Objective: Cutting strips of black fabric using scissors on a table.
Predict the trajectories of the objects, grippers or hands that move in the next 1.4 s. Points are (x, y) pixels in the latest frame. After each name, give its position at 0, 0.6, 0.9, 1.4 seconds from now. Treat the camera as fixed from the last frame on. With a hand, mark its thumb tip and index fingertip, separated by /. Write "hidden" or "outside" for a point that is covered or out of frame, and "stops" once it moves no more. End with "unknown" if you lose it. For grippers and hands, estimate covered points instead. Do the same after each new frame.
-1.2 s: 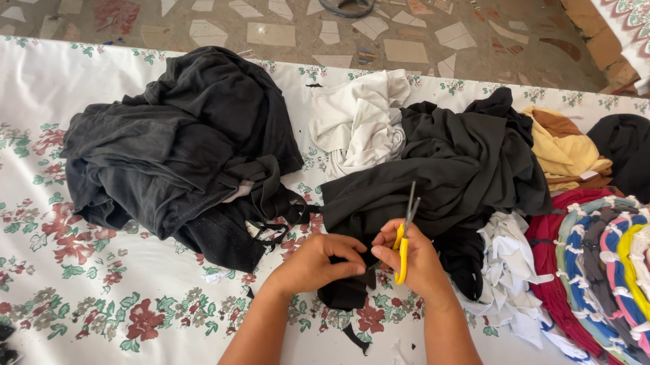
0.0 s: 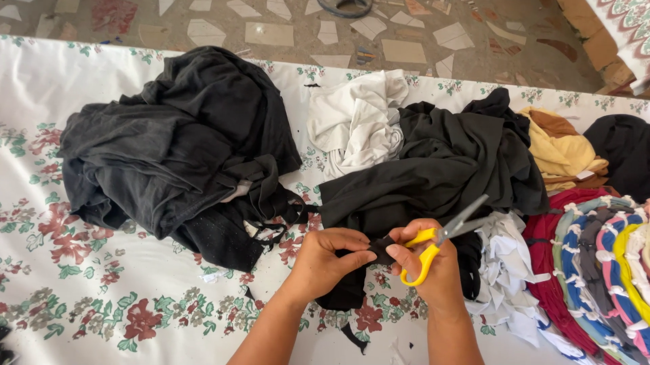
yellow-handled scissors: (435, 241) (424, 247) (422, 242) (409, 242)
left hand: (369, 257)/(368, 248) (371, 258)/(371, 250) (367, 255)/(366, 240) (358, 244)/(356, 240)
right hand: (395, 246)/(410, 233) (385, 254)/(393, 238) (379, 256)/(389, 234) (370, 253)/(378, 230)

